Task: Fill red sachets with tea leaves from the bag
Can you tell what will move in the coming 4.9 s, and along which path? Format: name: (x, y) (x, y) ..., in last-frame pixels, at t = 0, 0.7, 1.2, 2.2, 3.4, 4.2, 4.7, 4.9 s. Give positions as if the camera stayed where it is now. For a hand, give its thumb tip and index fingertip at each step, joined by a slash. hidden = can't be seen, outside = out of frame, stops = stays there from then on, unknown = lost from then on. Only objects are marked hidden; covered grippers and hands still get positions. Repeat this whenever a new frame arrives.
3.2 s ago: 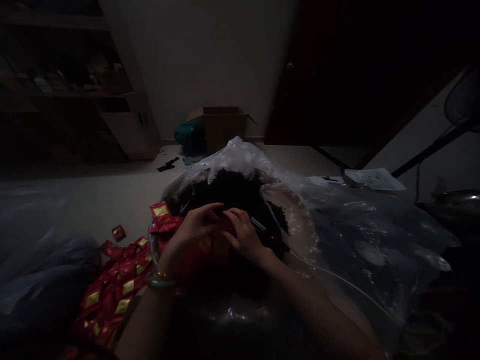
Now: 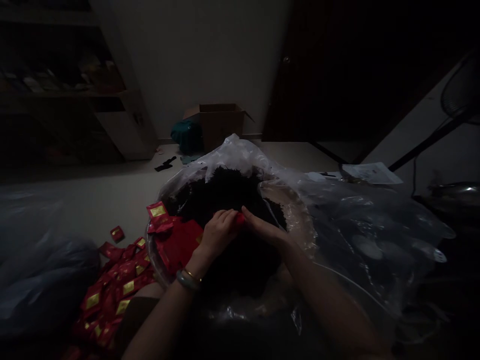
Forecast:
red sachet with gold label: (239, 219) (227, 215) (222, 212) (227, 218) (237, 230) (237, 232) (233, 234) (230, 235)
left hand: (232, 227)/(239, 213) (229, 220)/(227, 210) (227, 217)/(221, 205) (221, 213)/(223, 199) (235, 225)/(239, 225) (236, 230)/(237, 233) (235, 227)/(236, 228) (234, 227)/(231, 230)
right hand: (240, 205)/(225, 221) (250, 199)/(234, 210) unknown

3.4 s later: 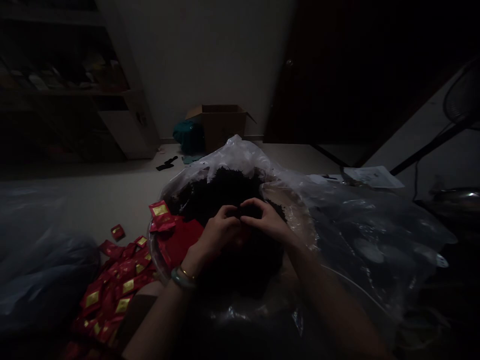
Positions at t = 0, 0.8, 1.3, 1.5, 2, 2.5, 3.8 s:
left hand: (236, 226)/(241, 226) (238, 230)/(239, 234) (237, 228)/(238, 228) (236, 227)/(233, 230) (237, 226)/(231, 230) (244, 239)/(241, 214) (243, 217)/(242, 215)
right hand: (242, 216)/(241, 207) (243, 225)/(238, 218) (233, 223)/(228, 205) (238, 219)/(232, 205) (234, 232)/(225, 205) (250, 214)/(245, 188) (243, 217)/(241, 217)

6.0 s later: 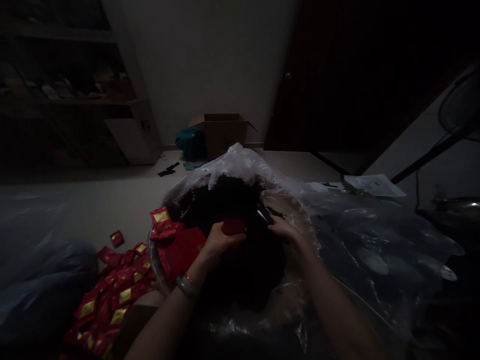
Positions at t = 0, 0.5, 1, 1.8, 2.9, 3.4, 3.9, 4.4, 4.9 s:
red sachet with gold label: (234, 230) (236, 238) (237, 241) (237, 240) (236, 240) (238, 239) (227, 239) (238, 249) (258, 216)
black corded handheld heat sealer: (265, 215) (249, 225) (246, 226) (246, 223) (247, 225) (254, 212) (263, 218) (266, 223) (270, 232)
left hand: (248, 237)/(243, 229) (251, 244)/(247, 239) (251, 244)/(248, 240) (250, 244)/(247, 240) (251, 244)/(247, 239) (251, 240)/(245, 236) (232, 219)/(231, 221) (234, 221)/(234, 232) (211, 216)/(215, 217)
right hand: (260, 223)/(259, 219) (244, 232)/(242, 220) (243, 231)/(240, 225) (242, 228)/(240, 222) (244, 229)/(241, 223) (249, 216)/(248, 209) (257, 221)/(263, 220) (238, 222)/(238, 226) (268, 197)/(268, 200)

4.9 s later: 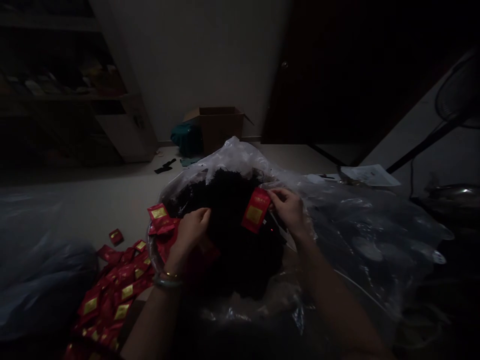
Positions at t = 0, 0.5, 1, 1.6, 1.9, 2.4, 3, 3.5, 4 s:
red sachet with gold label: hidden hidden hidden hidden hidden hidden (233, 251) (252, 196) hidden
bunch of flat red sachets: (198, 252) (201, 250) (206, 250) (212, 240) (215, 248) (215, 249) (223, 251) (225, 255) (201, 229)
left hand: (209, 211)/(213, 212) (204, 230)/(196, 220) (204, 225)/(212, 216) (217, 218)/(215, 211) (220, 212)/(220, 216) (214, 209)/(223, 220) (230, 221)/(235, 224) (228, 261)/(233, 242) (210, 222)/(212, 218)
right hand: (265, 191)/(266, 193) (224, 236)/(219, 225) (215, 253)/(212, 232) (228, 230)/(224, 217) (223, 234)/(218, 222) (216, 251)/(220, 252) (223, 243)/(221, 248) (266, 190)/(261, 195) unknown

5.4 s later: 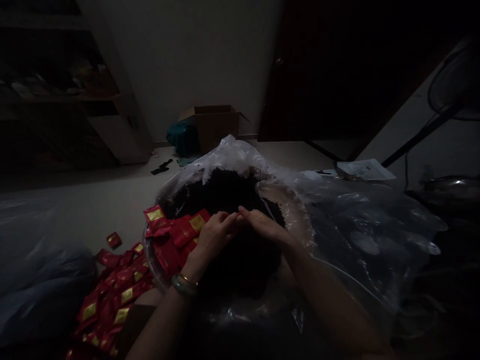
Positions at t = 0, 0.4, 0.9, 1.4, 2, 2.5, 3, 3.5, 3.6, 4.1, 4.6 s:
red sachet with gold label: (235, 220) (231, 221) (223, 218) (220, 221) (221, 222) (226, 225) (230, 230) (231, 235) stops
left hand: (233, 229)/(237, 216) (226, 223)/(228, 210) (224, 218)/(218, 212) (217, 227)/(221, 214) (215, 218)/(218, 217) (212, 216)/(217, 215) (228, 227)/(233, 225) (229, 230)/(235, 233) (230, 232)/(236, 233) (231, 231)/(236, 232) (231, 231)/(236, 228)
right hand: (238, 206)/(235, 230) (234, 242)/(232, 212) (237, 238)/(227, 220) (244, 256)/(235, 219) (251, 279)/(235, 225) (238, 250)/(234, 214) (241, 219)/(243, 207) (239, 214)/(242, 201) (240, 212)/(241, 202) (248, 197)/(234, 198) (240, 207)/(230, 198)

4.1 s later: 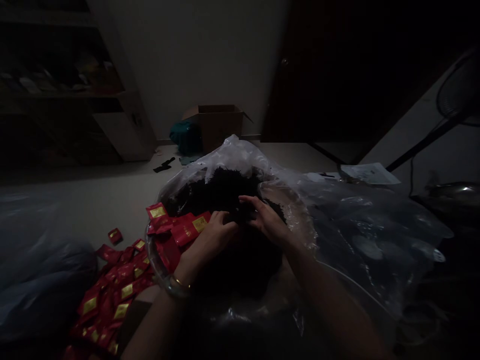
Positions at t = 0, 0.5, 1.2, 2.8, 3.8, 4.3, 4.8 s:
red sachet with gold label: (232, 235) (232, 234) (239, 223) (236, 223) (233, 226) (233, 224) (237, 237)
black corded handheld heat sealer: hidden hidden hidden hidden (261, 217) (257, 205) (244, 220)
left hand: (233, 231)/(238, 232) (233, 230)/(238, 228) (245, 243)/(239, 220) (250, 235)/(245, 218) (246, 224)/(242, 220) (245, 224)/(241, 220) (255, 236)/(249, 231)
right hand: (251, 197)/(237, 198) (244, 207)/(233, 198) (244, 220)/(240, 217) (241, 220)/(241, 214) (257, 224)/(259, 211) (255, 205)/(256, 212) (242, 229)/(238, 220)

